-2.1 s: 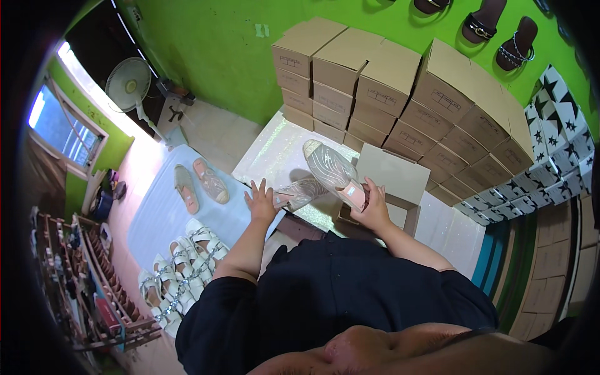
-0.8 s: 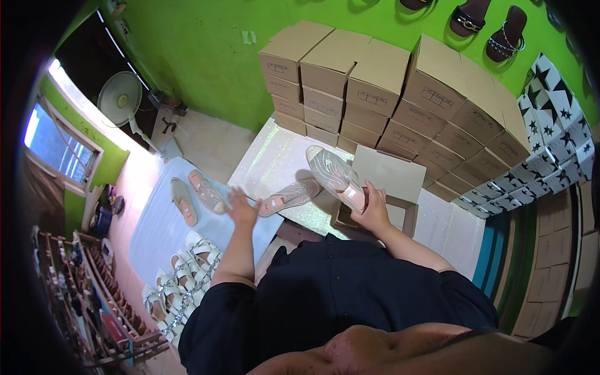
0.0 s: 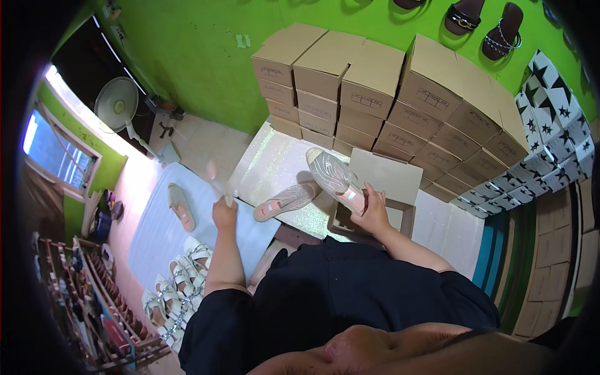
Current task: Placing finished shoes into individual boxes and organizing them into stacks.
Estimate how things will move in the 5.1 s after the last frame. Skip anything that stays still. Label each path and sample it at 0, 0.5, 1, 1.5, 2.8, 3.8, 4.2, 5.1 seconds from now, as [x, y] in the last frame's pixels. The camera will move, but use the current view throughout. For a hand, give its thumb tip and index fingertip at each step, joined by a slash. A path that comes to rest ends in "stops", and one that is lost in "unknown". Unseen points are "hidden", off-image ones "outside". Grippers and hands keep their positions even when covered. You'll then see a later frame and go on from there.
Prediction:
beige slip-on shoe in plastic wrap: [335, 179] [331, 180] [336, 181] [342, 181] [358, 188] [361, 219] [360, 234] [352, 233]
beige slip-on shoe in plastic wrap: [219, 184] [280, 164] [293, 164] [292, 157] [288, 163] [332, 175] [335, 174] [356, 194]
brown cardboard shoebox: [381, 198] [381, 198] [381, 198] [381, 198] [381, 198] [381, 198] [372, 204] [367, 202]
left hand: [232, 208]/[224, 202] [278, 206]/[269, 191] [284, 208]/[276, 187] [282, 205]/[281, 189] [277, 207]/[281, 194] [302, 217]/[309, 204] [305, 216]/[312, 203] [317, 225]/[328, 212]
right hand: [353, 214]/[363, 183] [352, 213]/[362, 182] [359, 213]/[366, 186] [363, 212]/[372, 186] [383, 218]/[386, 192] [382, 226]/[378, 216] [379, 240]/[376, 230] [371, 243]/[365, 224]

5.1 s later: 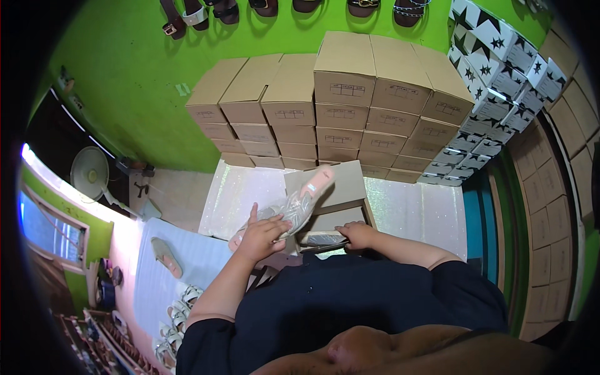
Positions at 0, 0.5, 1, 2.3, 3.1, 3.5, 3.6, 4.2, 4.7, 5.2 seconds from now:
beige slip-on shoe in plastic wrap: [322, 240] [326, 238] [332, 230] [332, 230] [332, 230] hidden hidden hidden hidden hidden
beige slip-on shoe in plastic wrap: [302, 202] [322, 216] [331, 214] [332, 211] [332, 211] hidden hidden hidden hidden hidden
brown cardboard shoebox: [330, 206] [327, 206] [330, 205] [332, 203] [331, 208] [334, 218] [333, 219] [331, 217] [326, 217] [316, 224]
left hand: [281, 240]/[288, 226] [298, 228]/[303, 215] [309, 226]/[315, 214] [307, 239]/[298, 209] [299, 233]/[285, 205] [313, 236]/[296, 200] [318, 242]/[310, 205] [321, 239]/[318, 210] [313, 237]/[307, 208] [305, 242]/[294, 219]
right hand: [348, 244]/[337, 229] [349, 246]/[347, 225] [351, 225]/[353, 219] [361, 235]/[370, 208] [381, 187]/[366, 185] [376, 208]/[367, 201] [375, 208]/[367, 201] [371, 213]/[366, 204] [368, 223]/[361, 200] [357, 224]/[343, 209]

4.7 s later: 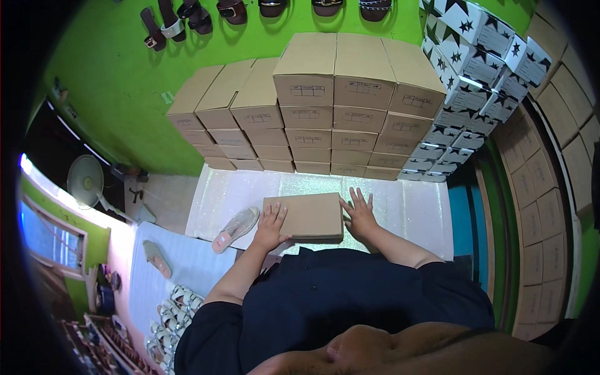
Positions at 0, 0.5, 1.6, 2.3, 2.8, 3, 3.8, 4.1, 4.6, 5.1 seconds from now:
brown cardboard shoebox: [303, 217] [291, 224] [338, 311] outside hidden hidden hidden hidden hidden hidden
left hand: [292, 237]/[285, 208] [284, 242]/[272, 220] [316, 324]/[323, 303] outside outside outside outside/[459, 374] outside outside [388, 367]/[415, 360]
right hand: [347, 223]/[338, 200] [334, 224]/[317, 209] [363, 325]/[378, 297] outside unknown

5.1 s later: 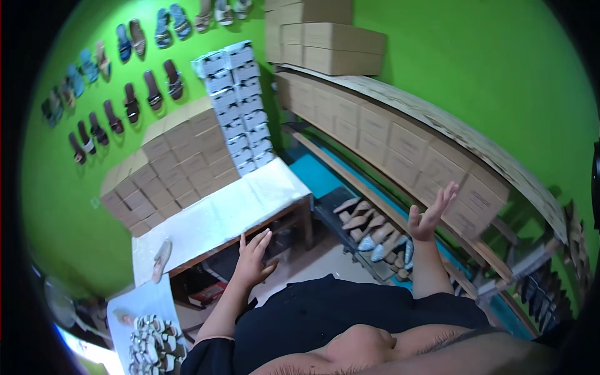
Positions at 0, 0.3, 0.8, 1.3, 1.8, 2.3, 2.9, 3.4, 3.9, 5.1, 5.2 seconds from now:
brown cardboard shoebox: [155, 141] [155, 141] [155, 141] [155, 141] [152, 138] [142, 152] [171, 202] [204, 222] [203, 221] [198, 216] [198, 217]
left hand: [276, 263]/[270, 232] [222, 257]/[210, 229] [175, 249]/[162, 228] [166, 234]/[150, 218] [157, 243]/[140, 228] [150, 237]/[134, 222] [157, 223]/[151, 218] [186, 247]/[177, 239] [199, 236]/[189, 222] [191, 242]/[181, 228] [191, 243]/[181, 229]
right hand: [413, 207]/[442, 188] [315, 198]/[330, 174] [232, 196]/[229, 175] [188, 171]/[179, 152] [163, 154]/[155, 136] [167, 166]/[151, 154] [204, 192]/[191, 179] [228, 211]/[226, 209] [218, 233]/[215, 228] [218, 227]/[218, 222] [219, 224]/[218, 220]

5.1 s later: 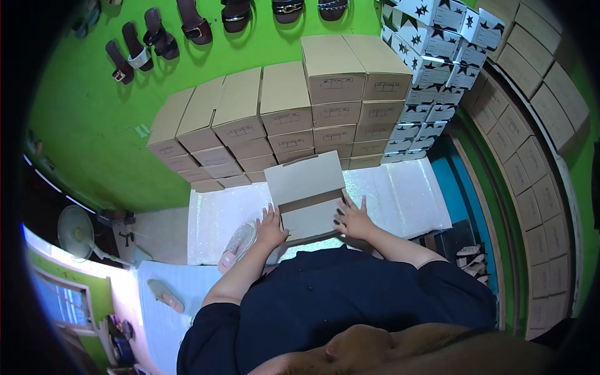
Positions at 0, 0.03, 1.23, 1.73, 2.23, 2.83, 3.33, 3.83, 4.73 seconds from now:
beige slip-on shoe in plastic wrap: [237, 246] [237, 246] [237, 246] [237, 246] [236, 242] [233, 217] [313, 202] [323, 208] [317, 208]
left hand: [288, 233]/[276, 207] [287, 233]/[275, 207] [292, 242]/[277, 215] [274, 246]/[254, 220] [235, 263]/[224, 248] [225, 240]/[221, 235] [287, 217]/[286, 211] [298, 218]/[296, 216] [214, 236]/[200, 228]
right hand: [337, 229]/[335, 220] [338, 226]/[337, 216] [346, 222]/[351, 198] [352, 213]/[355, 192] [338, 208]/[339, 187] [342, 205]/[343, 185] [356, 201]/[358, 182] [365, 210]/[366, 194] [334, 216]/[331, 199]

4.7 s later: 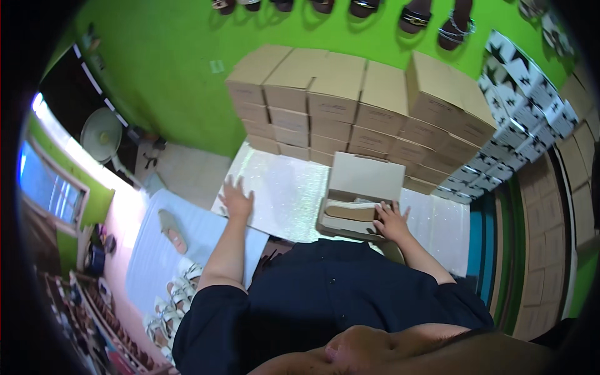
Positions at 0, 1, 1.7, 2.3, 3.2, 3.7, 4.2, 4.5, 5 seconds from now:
beige slip-on shoe in plastic wrap: [172, 231] [174, 214] [354, 201] [366, 221] [364, 222] [360, 222] [360, 222] [360, 222] hidden
brown cardboard shoebox: [360, 198] [360, 198] [360, 198] [360, 198] [360, 198] [363, 200] [361, 199] [363, 198] [359, 216]
left hand: [253, 194]/[241, 181] [191, 225]/[184, 231] [313, 210]/[322, 192] [336, 217]/[349, 208] [341, 218]/[341, 210] [326, 231]/[327, 201] [326, 224]/[327, 204] [328, 224]/[328, 203] [316, 221]/[310, 196]

